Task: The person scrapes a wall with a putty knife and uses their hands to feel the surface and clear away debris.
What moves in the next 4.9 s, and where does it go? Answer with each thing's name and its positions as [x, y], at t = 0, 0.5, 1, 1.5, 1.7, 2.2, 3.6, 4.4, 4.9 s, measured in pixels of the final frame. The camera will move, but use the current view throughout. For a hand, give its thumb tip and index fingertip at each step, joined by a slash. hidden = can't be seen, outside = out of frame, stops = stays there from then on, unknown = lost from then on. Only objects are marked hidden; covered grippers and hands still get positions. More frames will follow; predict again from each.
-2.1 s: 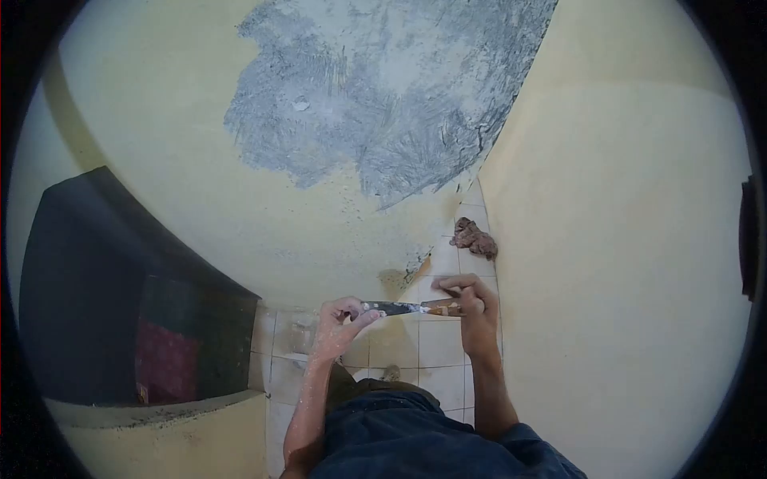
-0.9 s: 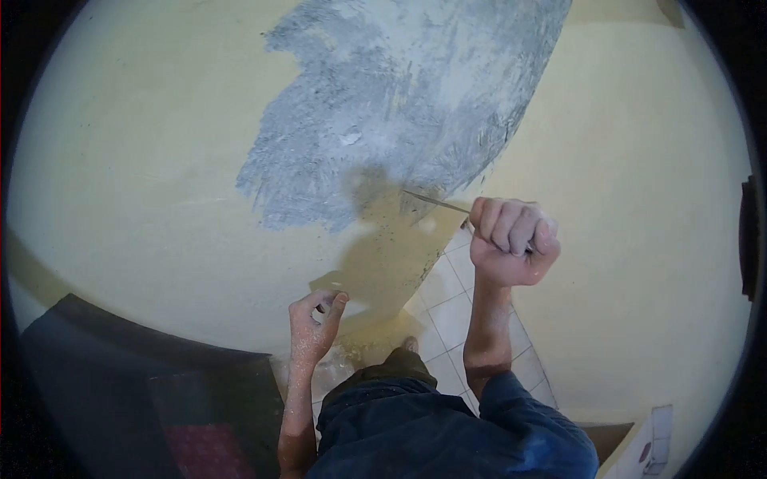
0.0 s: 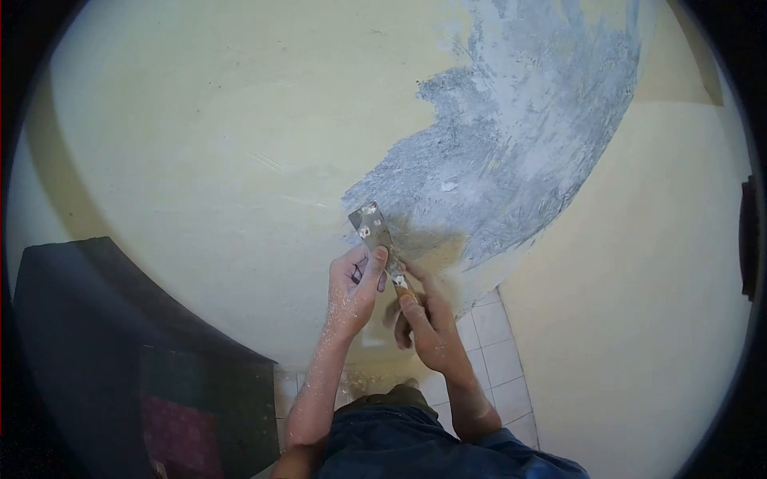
metal putty knife with wooden handle: [391, 263] [375, 243] [370, 242] [372, 250] [379, 260] [380, 258] [364, 256] [375, 252] [380, 243]
left hand: [381, 248]/[389, 268] [354, 210]/[362, 241] [348, 216]/[357, 246] [346, 215]/[359, 243] [352, 224]/[365, 249] [355, 227]/[365, 256] [342, 227]/[355, 254] [359, 218]/[365, 250] [366, 209]/[374, 238]
right hand: [404, 300]/[400, 274] [387, 274]/[390, 275] [382, 280]/[384, 277] [379, 279]/[383, 274] [387, 287]/[391, 283] [397, 290]/[399, 256] [382, 298]/[375, 252] [381, 294]/[384, 240] [387, 285]/[389, 229]

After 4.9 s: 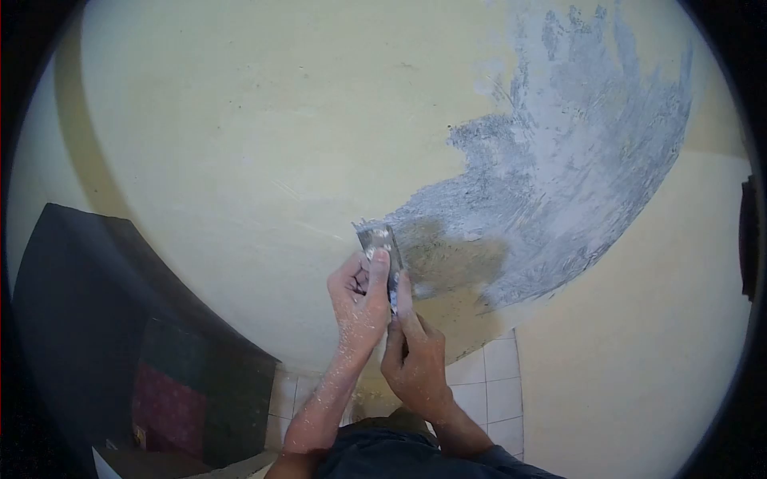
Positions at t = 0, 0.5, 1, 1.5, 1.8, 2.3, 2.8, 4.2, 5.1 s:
metal putty knife with wooden handle: [392, 287] [398, 289] [404, 285] [409, 279] [415, 280] [420, 268] [426, 274] [427, 268] [438, 258]
left hand: [382, 251]/[386, 281] [386, 244]/[395, 272] [391, 241]/[402, 268] [395, 227]/[401, 265] [402, 231]/[406, 267] [405, 223]/[416, 253] [416, 219]/[419, 257] [417, 212]/[428, 242] [427, 206]/[436, 231]
right hand: [392, 329]/[403, 275] [399, 330]/[410, 274] [408, 333]/[420, 274] [417, 320]/[427, 266] [421, 328]/[432, 271] [428, 314]/[437, 259] [434, 315]/[445, 255] [433, 315]/[447, 251] [449, 306]/[459, 248]

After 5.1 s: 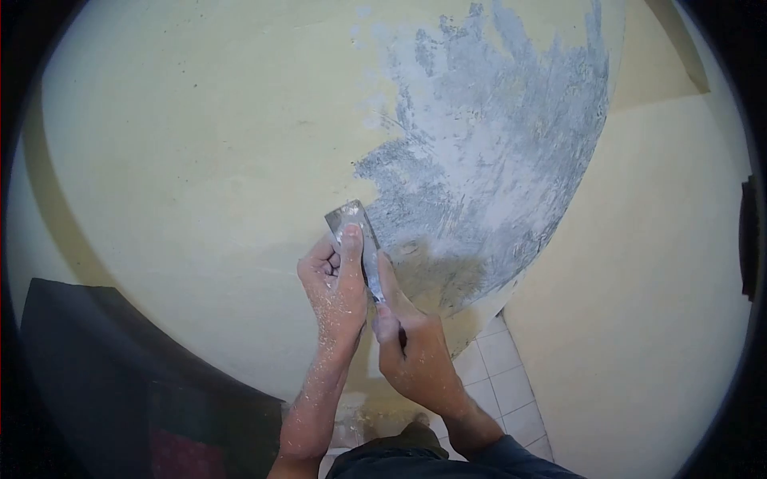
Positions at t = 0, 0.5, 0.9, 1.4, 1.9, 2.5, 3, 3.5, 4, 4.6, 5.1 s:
metal putty knife with wooden handle: [372, 275] [372, 284] [380, 283] [382, 275] [386, 281] [397, 284] [402, 277] [403, 277] [396, 260] [407, 269] [406, 267]
left hand: [354, 233]/[368, 252] [351, 238]/[364, 264] [355, 227]/[371, 258] [367, 221]/[380, 250] [376, 240]/[383, 280] [380, 233]/[401, 277] [386, 227]/[403, 269] [381, 225]/[402, 272] [368, 216]/[396, 262] [377, 221]/[404, 262] [369, 219]/[400, 259]
right hand: [389, 314]/[388, 263] [385, 311]/[385, 259] [392, 323]/[395, 268] [392, 314]/[397, 261] [391, 306]/[405, 258] [400, 328]/[398, 308] [408, 321]/[395, 307] [410, 320]/[401, 304] [409, 310]/[401, 298] [427, 311]/[421, 299] [429, 309]/[424, 294]

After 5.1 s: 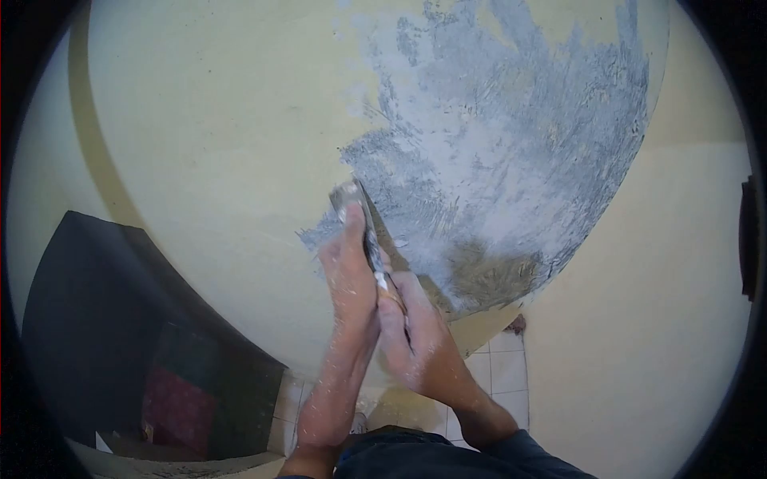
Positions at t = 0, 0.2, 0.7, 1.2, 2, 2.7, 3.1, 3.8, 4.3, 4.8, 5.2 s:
metal putty knife with wooden handle: [375, 259] [374, 257] [377, 261] [377, 262] [371, 257] [384, 275] [373, 250] [387, 265] [389, 262] [383, 253] [395, 253]
left hand: [349, 204]/[373, 249] [348, 205]/[374, 248] [355, 209]/[380, 247] [351, 213]/[376, 251] [344, 212]/[374, 245] [361, 216]/[384, 261] [345, 194]/[377, 237] [355, 204]/[382, 243] [357, 206]/[383, 241] [344, 201]/[381, 235] [349, 198]/[385, 240]
right hand: [387, 307]/[389, 290] [384, 302]/[387, 288] [389, 304]/[390, 288] [387, 306]/[391, 287] [387, 306]/[388, 280] [389, 310]/[391, 293] [388, 299]/[382, 279] [399, 301]/[393, 283] [405, 304]/[399, 285] [411, 294]/[408, 267] [408, 293]/[413, 260]

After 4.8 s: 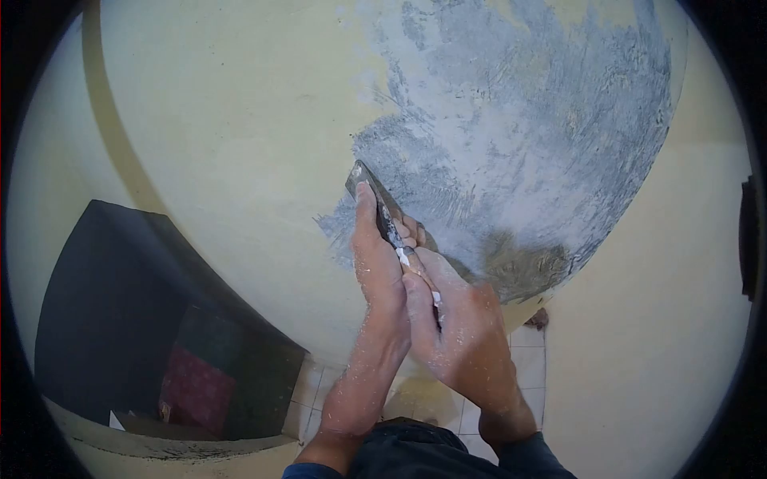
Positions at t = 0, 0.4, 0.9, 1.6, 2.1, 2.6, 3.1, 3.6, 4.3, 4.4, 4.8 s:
metal putty knife with wooden handle: [394, 241] [407, 241] [412, 243] [396, 246] [386, 245] [377, 257] [366, 268] [367, 274] [353, 252] [358, 264] [360, 259]
left hand: [356, 188]/[393, 223] [361, 185]/[397, 228] [357, 181]/[395, 224] [357, 186]/[394, 228] [354, 195]/[395, 230] [344, 207]/[383, 238] [342, 212]/[374, 251] [344, 215]/[374, 254] [330, 206]/[356, 252] [339, 215]/[359, 261] [343, 208]/[364, 246]
right hand: [420, 285]/[419, 257] [417, 283]/[425, 249] [417, 282]/[422, 250] [418, 294]/[421, 245] [416, 294]/[419, 255] [397, 310]/[400, 270] [374, 306]/[376, 267] [372, 307]/[379, 271] [360, 297]/[368, 260] [361, 306]/[370, 272] [360, 294]/[368, 259]

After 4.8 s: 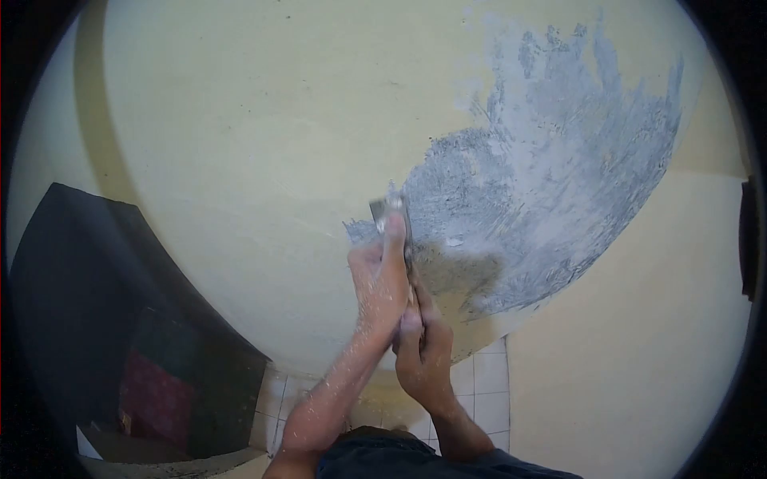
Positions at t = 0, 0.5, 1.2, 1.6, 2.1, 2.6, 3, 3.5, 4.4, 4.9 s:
metal putty knife with wooden handle: [407, 269] [404, 270] [415, 249] [420, 266] [420, 253] [411, 255] [412, 261] [409, 254] [417, 268] [419, 244]
left hand: [391, 214]/[408, 255] [393, 208]/[400, 258] [407, 188]/[407, 247] [410, 192]/[406, 248] [406, 192]/[416, 244] [395, 192]/[410, 246] [396, 204]/[407, 255] [394, 198]/[408, 250] [412, 203]/[415, 256] [413, 176]/[415, 234]
right hand: [411, 306]/[411, 269] [408, 304]/[407, 265] [414, 295]/[414, 257] [416, 298]/[411, 261] [420, 296]/[412, 259] [421, 300]/[409, 264] [418, 307]/[412, 269] [416, 298]/[415, 256] [411, 296]/[413, 260] [414, 285]/[413, 249]

